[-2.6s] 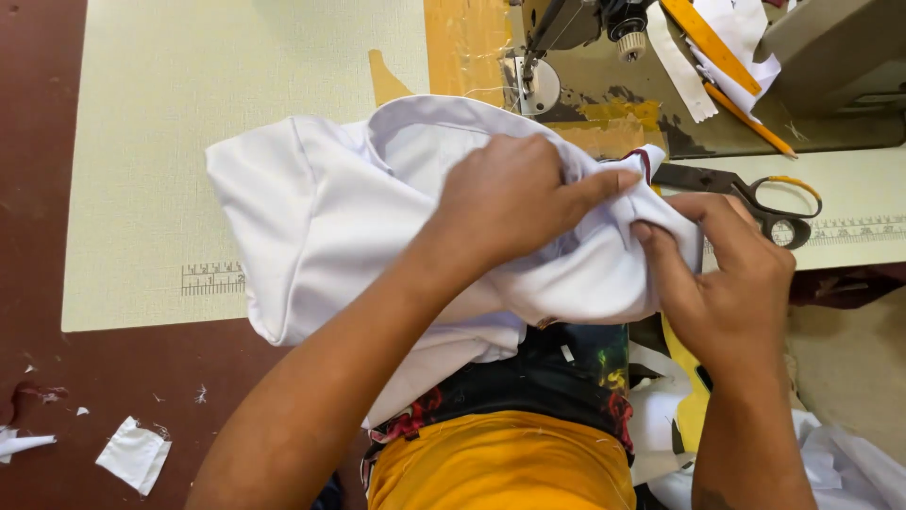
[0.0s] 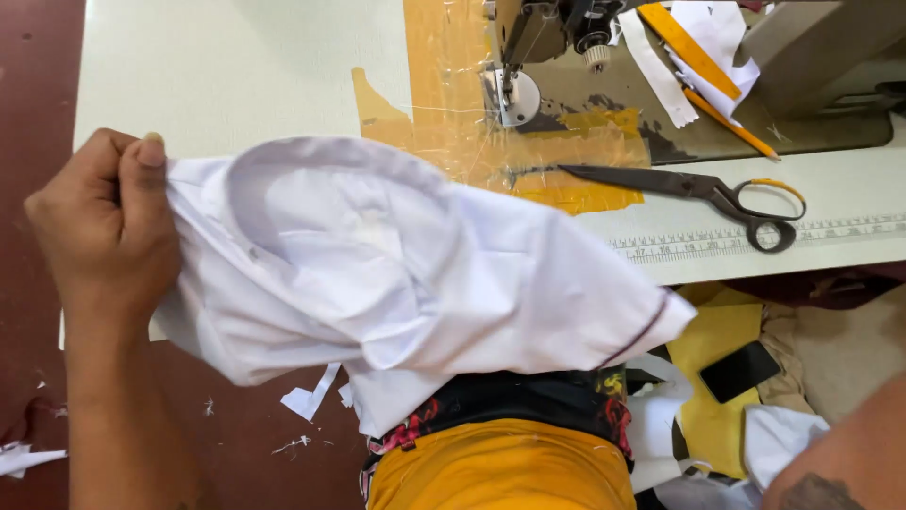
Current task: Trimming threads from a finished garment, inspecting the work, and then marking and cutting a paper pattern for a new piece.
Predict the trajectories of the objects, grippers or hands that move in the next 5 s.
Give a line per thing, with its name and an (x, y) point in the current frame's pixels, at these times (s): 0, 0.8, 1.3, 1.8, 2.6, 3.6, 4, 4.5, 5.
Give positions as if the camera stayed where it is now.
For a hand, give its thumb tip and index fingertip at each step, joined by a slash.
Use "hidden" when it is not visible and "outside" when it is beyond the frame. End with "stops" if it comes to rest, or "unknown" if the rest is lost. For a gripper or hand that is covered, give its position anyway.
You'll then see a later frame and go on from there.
white uniform shirt with badge: (403, 276) (316, 211) (297, 262) (308, 255) (291, 253) (329, 223) (335, 227) (313, 236) (294, 224)
left hand: (148, 135)/(150, 194) outside (222, 223)/(244, 208) (65, 138)/(17, 112) (39, 200)/(19, 152) unknown

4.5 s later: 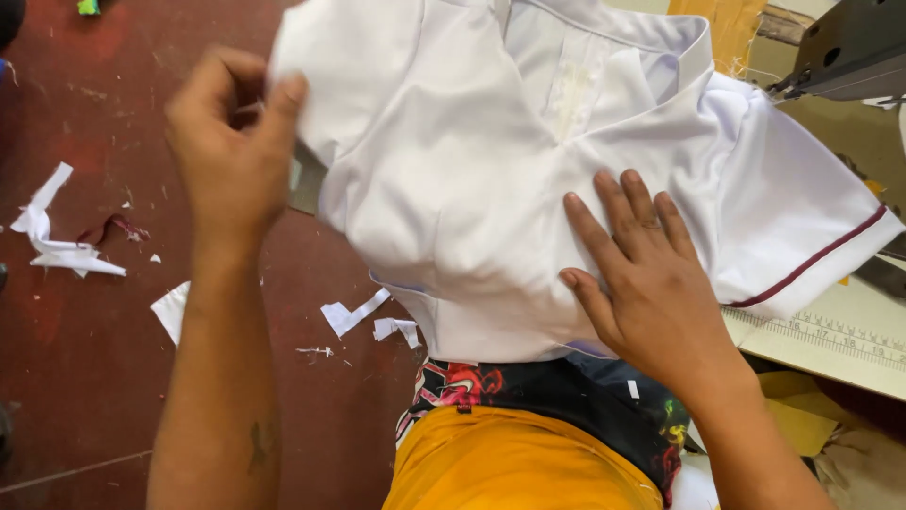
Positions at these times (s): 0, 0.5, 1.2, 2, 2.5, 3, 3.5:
white uniform shirt with badge: (531, 191) (538, 175) (549, 186) (505, 157) (501, 185) (502, 219) (513, 142)
left hand: (290, 82)/(276, 91) (473, 142)/(473, 84) (547, 252)/(557, 126) (153, 28)/(181, 76) (277, 278)/(290, 242) (259, 289)/(246, 314) (466, 155)/(421, 64)
right hand: (567, 278)/(570, 204) (577, 244)/(581, 174) (569, 238)/(576, 140) (710, 283)/(698, 273) (590, 365)/(591, 348) (638, 369)/(670, 351) (526, 262)/(555, 172)

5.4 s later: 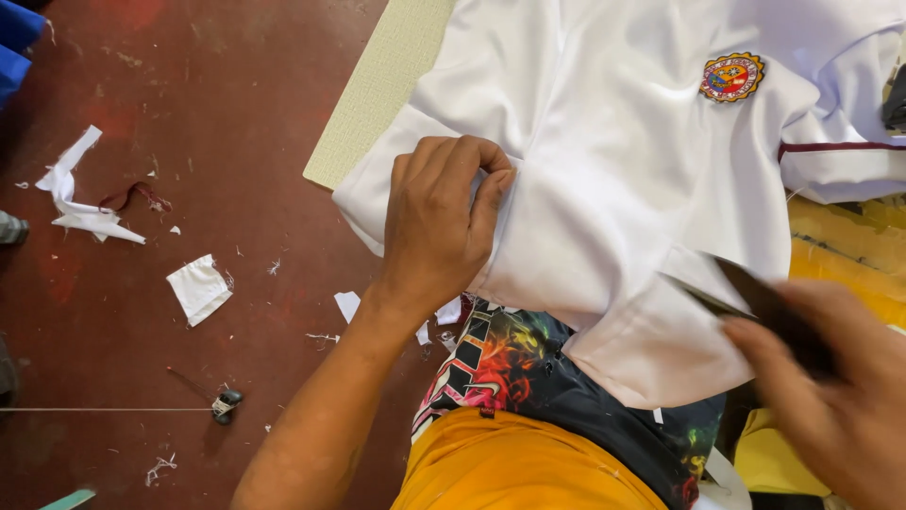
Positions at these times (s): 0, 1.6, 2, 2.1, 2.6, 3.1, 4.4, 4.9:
white uniform shirt with badge: (609, 170) (602, 175) (587, 194) (588, 195) (549, 190) (544, 215) (568, 139) (565, 140)
black tailor's scissors: (779, 323) hidden outside stops
left hand: (499, 173)/(496, 180) (301, 252)/(259, 196) (325, 252)/(310, 223) (322, 252)/(290, 221) (303, 227)/(292, 219) (282, 246)/(311, 204) (651, 315)/(671, 180) (647, 311)/(672, 181)

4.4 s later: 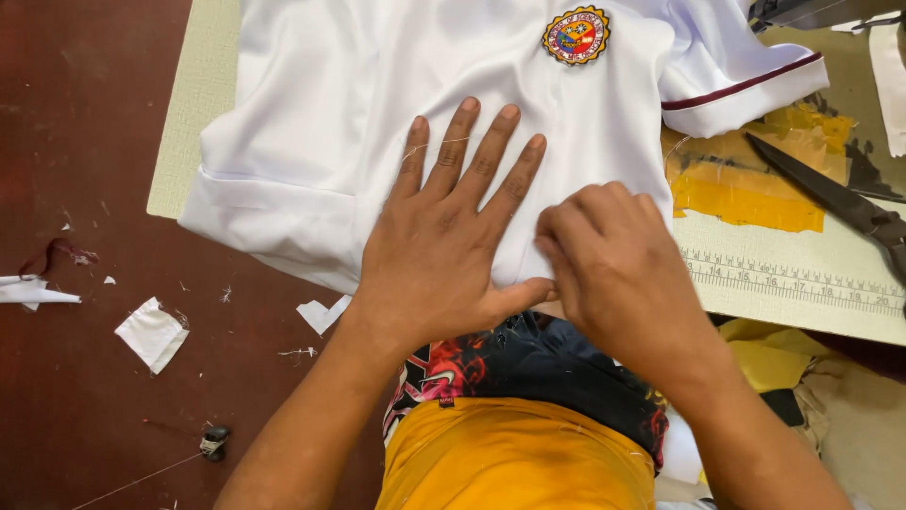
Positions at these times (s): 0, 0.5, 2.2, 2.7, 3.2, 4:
white uniform shirt with badge: (453, 106) (450, 108) (443, 105) (434, 137) (460, 158) (453, 156)
left hand: (560, 287)/(543, 138) (555, 284)/(544, 139) (559, 296)/(542, 143) (542, 217)/(528, 83) (450, 135)/(418, 29) (232, 256)/(215, 225)
right hand: (551, 231)/(556, 234) (539, 229)/(556, 236) (540, 235)/(554, 233) (898, 336)/(897, 308) (625, 360)/(667, 310) (866, 285)/(839, 267)

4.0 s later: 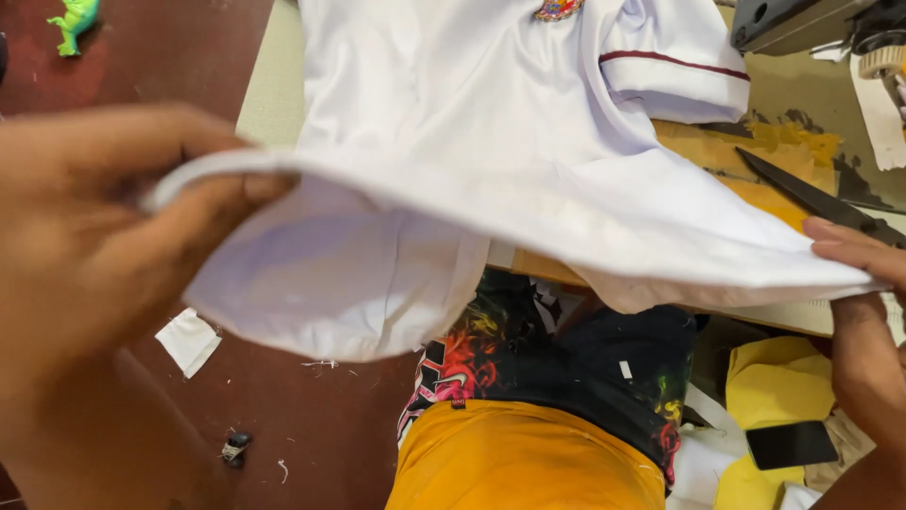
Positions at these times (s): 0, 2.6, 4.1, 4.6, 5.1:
white uniform shirt with badge: (474, 156) (498, 104) outside stops
yellow paper pattern: hidden outside (424, 268) (444, 196) (471, 194)
left hand: (294, 205)/(283, 181) (487, 341)/(527, 214) (42, 73)/(43, 71) (167, 113)/(225, 72) (186, 174)/(133, 253)
right hand: (849, 264)/(825, 249) outside unknown

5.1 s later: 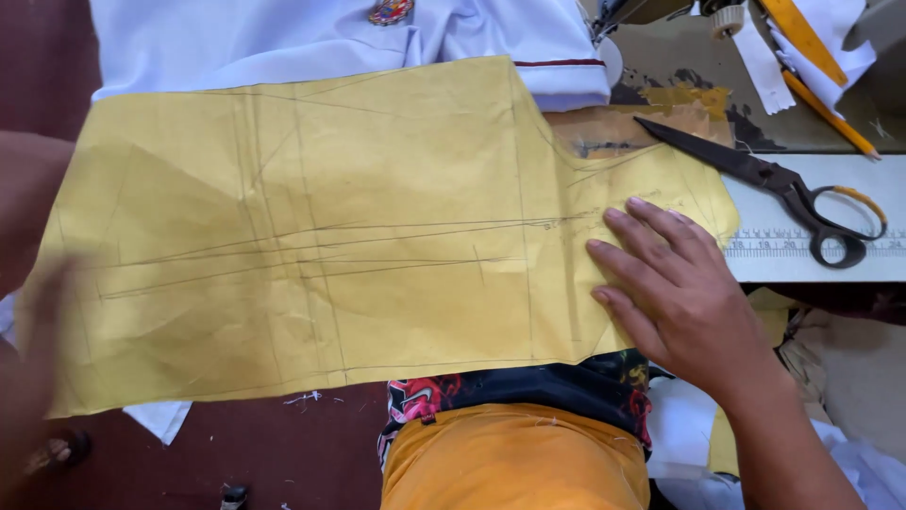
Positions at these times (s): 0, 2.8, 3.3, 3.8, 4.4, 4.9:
white strip: hidden hidden hidden (764, 377) (622, 188) (636, 182)
yellow pencil: (831, 116) (831, 116) (831, 116) (831, 116) (831, 116) (821, 87)
left hand: (68, 277)/(27, 374) (725, 464)/(714, 434) (708, 380)/(678, 404) (686, 381)/(680, 371) (583, 203)/(581, 205) (580, 203)/(576, 206)

